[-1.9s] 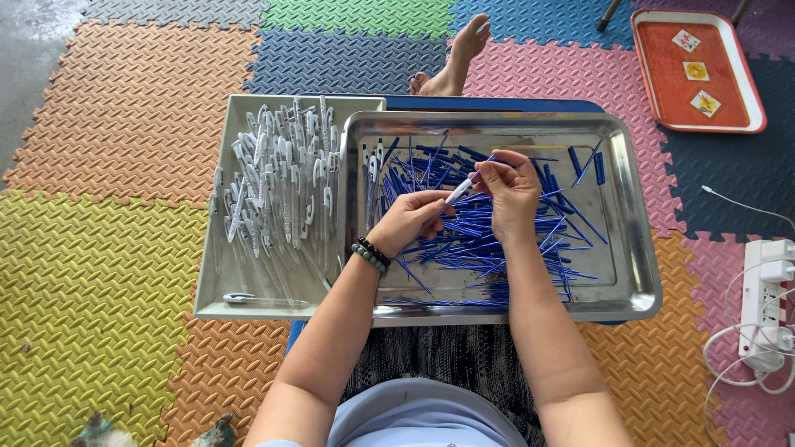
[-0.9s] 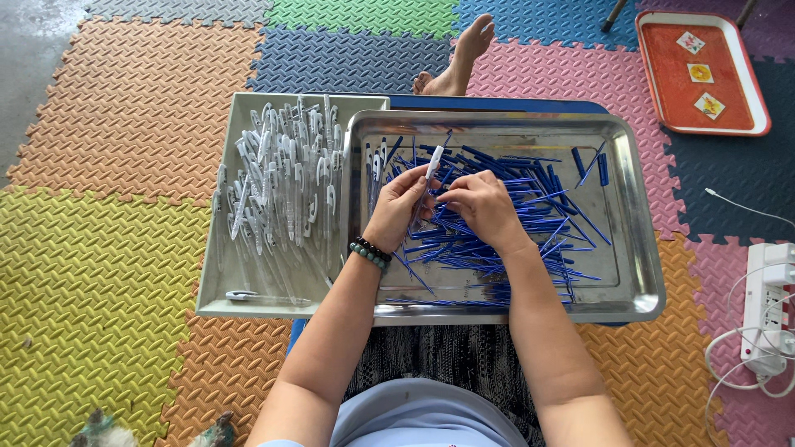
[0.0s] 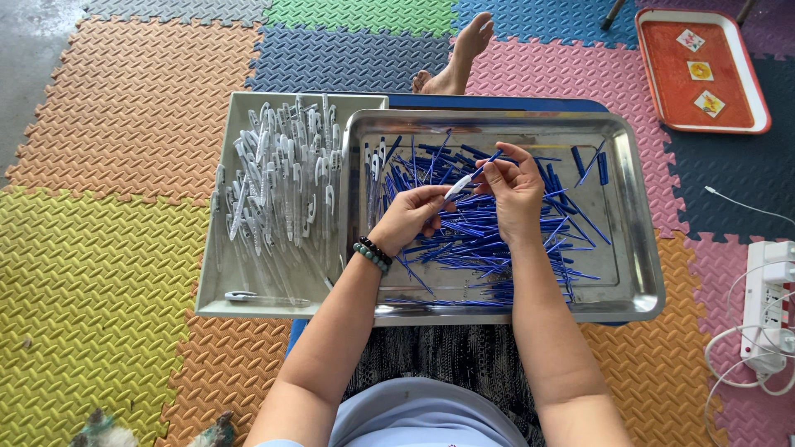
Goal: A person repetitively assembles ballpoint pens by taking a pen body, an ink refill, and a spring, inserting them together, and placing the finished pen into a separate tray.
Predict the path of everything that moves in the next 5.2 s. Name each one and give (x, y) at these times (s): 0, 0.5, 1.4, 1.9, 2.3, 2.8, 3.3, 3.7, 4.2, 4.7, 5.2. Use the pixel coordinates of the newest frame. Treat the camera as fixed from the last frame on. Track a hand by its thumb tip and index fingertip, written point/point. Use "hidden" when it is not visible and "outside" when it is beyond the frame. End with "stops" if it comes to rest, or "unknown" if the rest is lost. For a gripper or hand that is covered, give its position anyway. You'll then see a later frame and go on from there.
right hand: (487, 164)/(499, 146) (476, 169)/(474, 168) (487, 166)/(488, 155) (482, 165)/(485, 157) (480, 165)/(482, 156) (483, 163)/(479, 161) (476, 168)/(468, 166) (483, 165)/(476, 167) (476, 167)/(473, 174) stops

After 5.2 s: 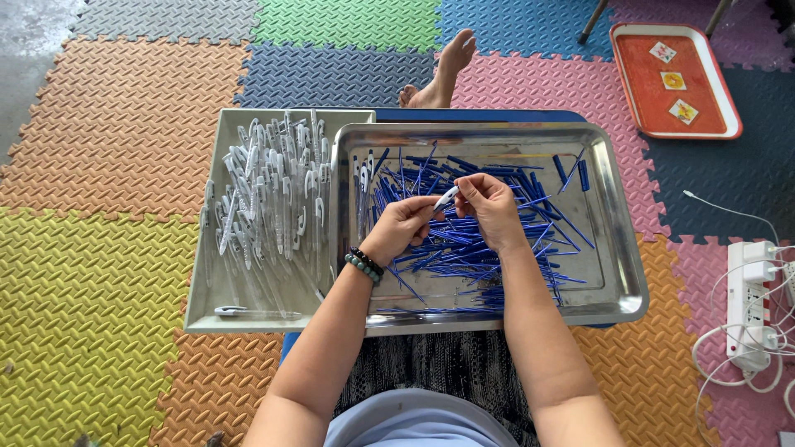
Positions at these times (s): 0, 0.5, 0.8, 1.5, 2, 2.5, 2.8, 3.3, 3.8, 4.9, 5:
clear pen body with white clip: (435, 209) (436, 210) (437, 210) (425, 202) (352, 198) (351, 204) stops
clear pen body with white clip: hidden hidden hidden hidden hidden hidden (283, 176) (418, 204) (427, 223) (413, 212) (409, 208)
small metal spring: hidden hidden hidden hidden hidden hidden (441, 206) (460, 181) (451, 187) hidden hidden
left hand: (430, 209)/(441, 198) (432, 212)/(442, 201) (432, 214)/(442, 202) (423, 203)/(429, 184) (348, 182)/(345, 166) (298, 199)/(284, 182) (297, 188)/(290, 175) (424, 194)/(426, 179) (436, 215)/(443, 197) (420, 198)/(426, 182) (413, 191)/(420, 177)
right hand: (459, 177)/(457, 182) (456, 178)/(462, 193) (458, 179)/(467, 196) (466, 171)/(461, 176) (460, 176)/(459, 177) (446, 194)/(448, 194) (442, 206)/(446, 204) (460, 175)/(462, 178) (458, 176)/(459, 177) (461, 188)/(464, 189) (463, 197)/(465, 195)

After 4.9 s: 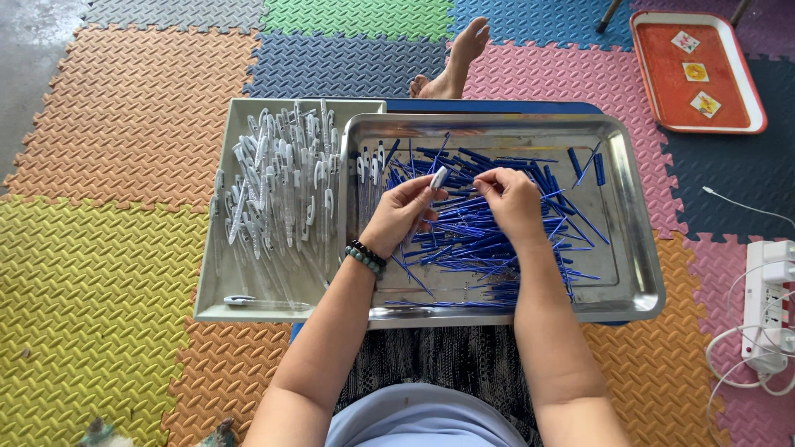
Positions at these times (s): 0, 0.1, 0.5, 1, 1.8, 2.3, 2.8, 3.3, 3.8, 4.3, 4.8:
clear pen body with white clip: (424, 205) (419, 201) (407, 188) (430, 201) (438, 206) (434, 205) (417, 201) (413, 195) (417, 200) (426, 201) (435, 206)
blue ink refill: hidden hidden (425, 205) (488, 164) (485, 168) (438, 202) (412, 213) (410, 210) (411, 215) hidden hidden
blue pen plunger: hidden hidden hidden hidden hidden hidden hidden (449, 201) (453, 186) (467, 177) (474, 176)
left hand: (431, 191)/(437, 175) (424, 184)/(431, 170) (407, 173)/(414, 159) (435, 194)/(441, 181) (441, 203)/(449, 189) (439, 199)/(447, 184) (423, 184)/(431, 167) (415, 180)/(423, 163) (425, 185)/(428, 168) (434, 193)/(439, 181) (438, 200)/(446, 189)
right hand: (473, 182)/(476, 182) (475, 191)/(477, 189) (424, 207)/(427, 195) (498, 158)/(523, 137) (491, 161)/(512, 138) (462, 174)/(462, 164) (458, 187)/(459, 181) (452, 203)/(454, 198) (447, 188)/(446, 185) (469, 170)/(472, 170) (480, 165)/(484, 164)

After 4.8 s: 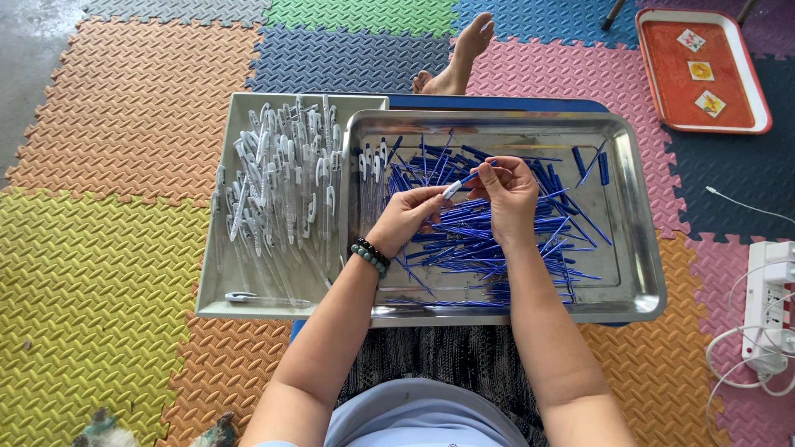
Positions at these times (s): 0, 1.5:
right hand: (483, 163)/(487, 162) (471, 171)/(469, 160)

